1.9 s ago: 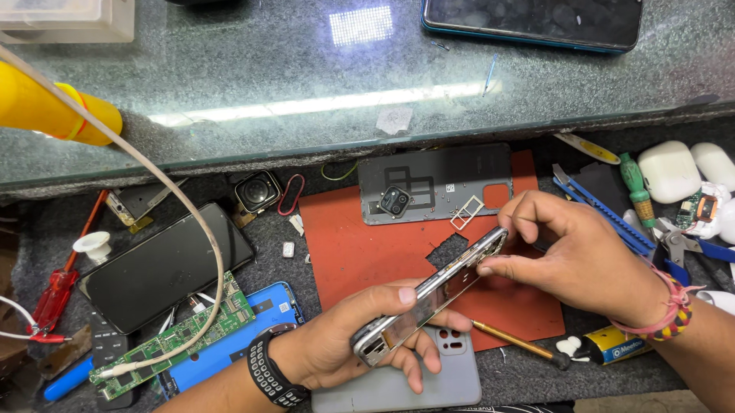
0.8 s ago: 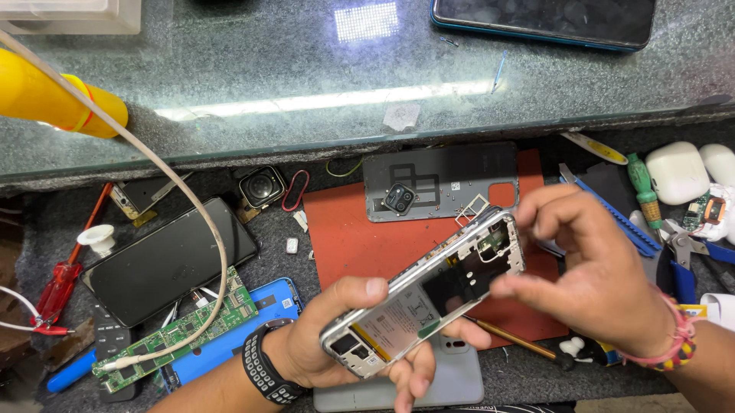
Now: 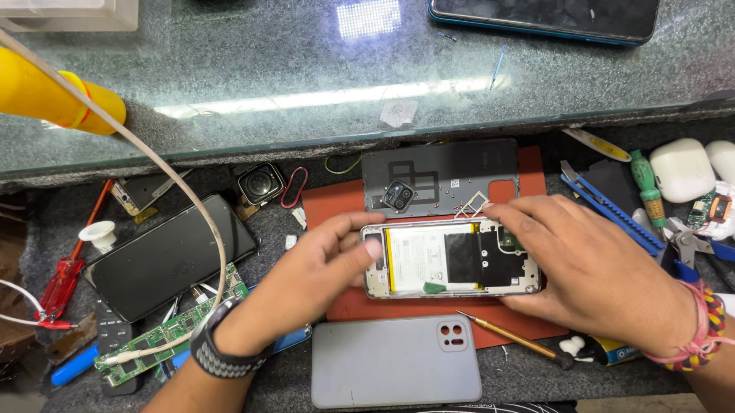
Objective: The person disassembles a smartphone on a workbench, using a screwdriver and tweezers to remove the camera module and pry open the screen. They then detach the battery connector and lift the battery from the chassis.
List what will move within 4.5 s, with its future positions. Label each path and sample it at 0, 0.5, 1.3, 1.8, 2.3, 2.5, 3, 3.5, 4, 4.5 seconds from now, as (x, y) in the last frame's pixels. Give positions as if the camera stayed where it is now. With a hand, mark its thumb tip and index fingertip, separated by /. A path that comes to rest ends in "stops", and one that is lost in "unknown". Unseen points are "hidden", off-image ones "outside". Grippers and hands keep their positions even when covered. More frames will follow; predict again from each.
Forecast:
silver phone midframe: (451, 259) (450, 265) (452, 266) (471, 263) (451, 210) (442, 207) (441, 184) (434, 187) stops
left hand: (378, 246)/(392, 223) (388, 326)/(394, 222) (382, 318)/(391, 223) (386, 310)/(387, 231) (349, 234)/(355, 203) (347, 228)/(343, 187) (346, 219)/(349, 187) (351, 227)/(352, 197) (373, 255)/(364, 237) (395, 335)/(402, 303)
right hand: (507, 299)/(491, 209) (496, 305)/(486, 213) (504, 310)/(490, 214) (529, 283)/(509, 219) (534, 227)/(520, 211) (536, 219)/(528, 175) (525, 206)/(521, 161) (524, 228)/(519, 187) (514, 272)/(490, 235) (511, 292)/(483, 253)

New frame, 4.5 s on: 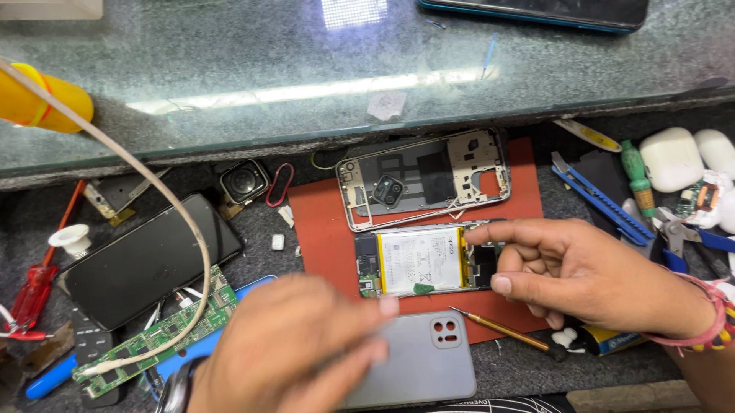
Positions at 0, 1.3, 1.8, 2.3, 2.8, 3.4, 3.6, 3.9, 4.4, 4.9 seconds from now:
left hand: (381, 337)/(387, 304) (377, 405)/(404, 366) (382, 298)/(386, 262) (387, 297)/(389, 263) (387, 297)/(391, 265) (387, 297)/(390, 265) (386, 305)/(389, 272) (387, 310)/(390, 301) stops
right hand: (502, 283)/(474, 244) (554, 271)/(512, 237) (519, 353)/(499, 294) (498, 366)/(490, 296) (524, 341)/(495, 293) (493, 348)/(479, 297) (460, 319)/(452, 279) (430, 312)/(423, 280) (425, 308)/(419, 283) (426, 309)/(423, 285)

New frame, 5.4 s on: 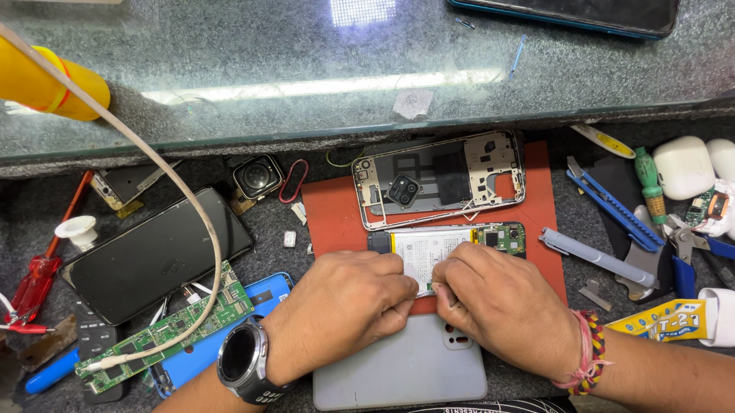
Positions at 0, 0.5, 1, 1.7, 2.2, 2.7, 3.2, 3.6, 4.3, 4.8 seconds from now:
left hand: (404, 311)/(406, 301) (408, 310)/(405, 302) (416, 313)/(409, 293) (410, 309)/(408, 298) (414, 315)/(414, 298) (418, 308)/(416, 293) (422, 312)/(424, 296) (425, 306)/(419, 295) (423, 311)/(418, 298) (421, 317)/(423, 304)
right hand: (436, 296)/(444, 282) (444, 310)/(442, 283) (451, 312)/(445, 285) (445, 303)/(445, 281) (455, 295)/(451, 277) (449, 309)/(451, 286) (446, 303)/(445, 283) (453, 308)/(443, 288) (450, 321)/(452, 299) (440, 312)/(447, 284)

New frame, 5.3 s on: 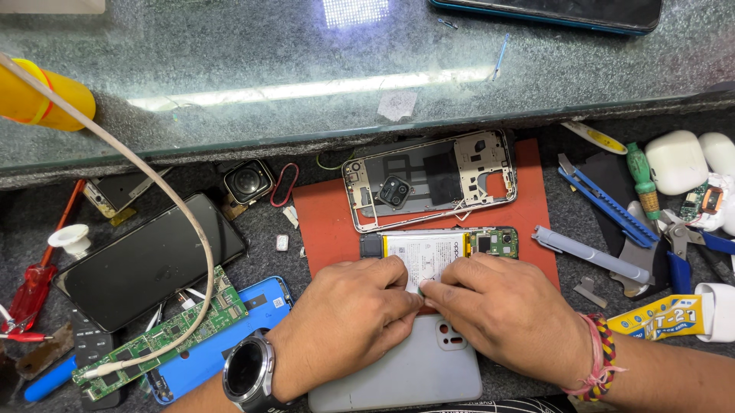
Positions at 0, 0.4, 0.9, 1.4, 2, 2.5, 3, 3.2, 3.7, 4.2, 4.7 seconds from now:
left hand: (411, 321)/(411, 311) (418, 310)/(415, 264) (417, 307)/(419, 231) (415, 313)/(418, 230) (414, 312)/(417, 230) (416, 308)/(416, 231) (416, 310)/(420, 233) (415, 308)/(420, 231) (415, 312)/(422, 238) (410, 283)/(414, 270) (392, 267)/(411, 258)
right hand: (437, 314)/(429, 289) (432, 309)/(432, 288) (437, 305)/(429, 288) (435, 305)/(429, 289) (433, 306)/(430, 291) (430, 314)/(426, 293) (436, 308)/(426, 292) (434, 306)/(427, 291) (447, 308)/(457, 293) (482, 272)/(479, 219) (477, 270)/(471, 220)

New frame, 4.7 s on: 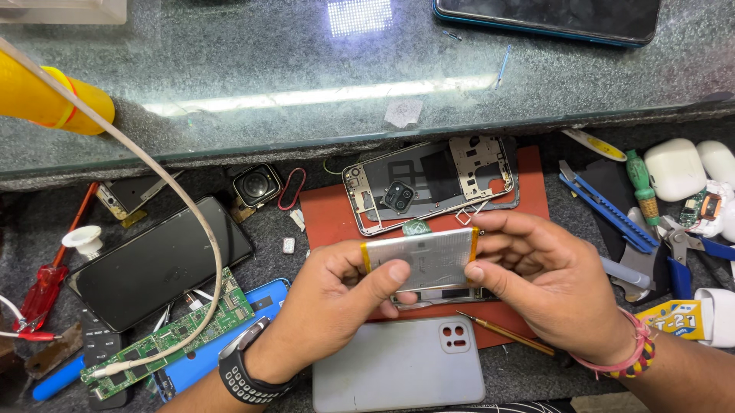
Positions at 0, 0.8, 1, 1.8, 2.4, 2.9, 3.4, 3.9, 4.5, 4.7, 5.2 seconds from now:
white Oppo battery with yellow edges: (419, 262) (423, 278) (425, 278) (426, 279) (431, 284) (432, 286) (435, 291) (440, 293) stops
blue utility knife: (609, 211) (609, 211) (609, 211) (604, 207) (612, 201) (569, 286) (593, 325) (609, 254) (607, 249) (604, 249) (595, 251)
left hand: (398, 269)/(416, 261) (418, 325)/(421, 232) (418, 323)/(420, 231) (419, 323)/(423, 228) (418, 329)/(435, 235) (417, 325)/(443, 244) (419, 333)/(448, 252) (422, 339)/(453, 256) (426, 343)/(459, 259) stops
right hand: (480, 273)/(474, 225) (536, 269)/(534, 226) (535, 265)/(528, 234) (562, 210)/(575, 186) (572, 198)/(578, 171) (547, 264)/(537, 226) (564, 296)/(536, 269) (538, 263)/(510, 254) (527, 266)/(510, 257) (526, 266)/(508, 260) (518, 268)/(501, 264)

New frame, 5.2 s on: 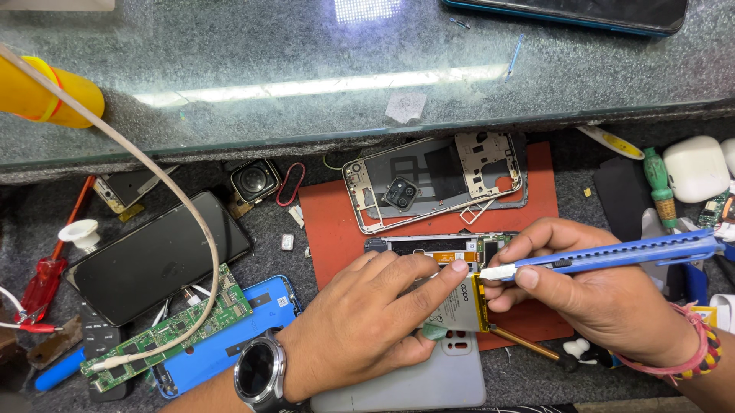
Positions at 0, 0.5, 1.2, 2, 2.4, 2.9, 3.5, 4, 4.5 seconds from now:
white Oppo battery with yellow edges: (442, 299) (442, 298) (439, 296) (440, 305) (443, 306) (445, 311) (449, 315) (456, 326) (455, 326)
blue utility knife: (606, 257) (613, 271) (602, 272) (585, 273) (596, 259) (611, 275) (614, 294) (605, 357) (618, 301)
left hand: (423, 346)/(463, 268) (424, 345)/(461, 266) (423, 340)/(458, 264) (424, 348)/(465, 277) (426, 351)/(461, 269) (428, 355)/(460, 267) (434, 361)/(462, 270) (438, 372)/(468, 280) (435, 370)/(467, 282)
right hand: (523, 271)/(504, 265) (526, 277)/(514, 263) (515, 286)/(498, 273) (513, 317)/(501, 316) (521, 282)/(507, 281) (518, 292)/(517, 279) (512, 294)/(515, 283) (503, 327)/(502, 312) (532, 279)/(527, 267)

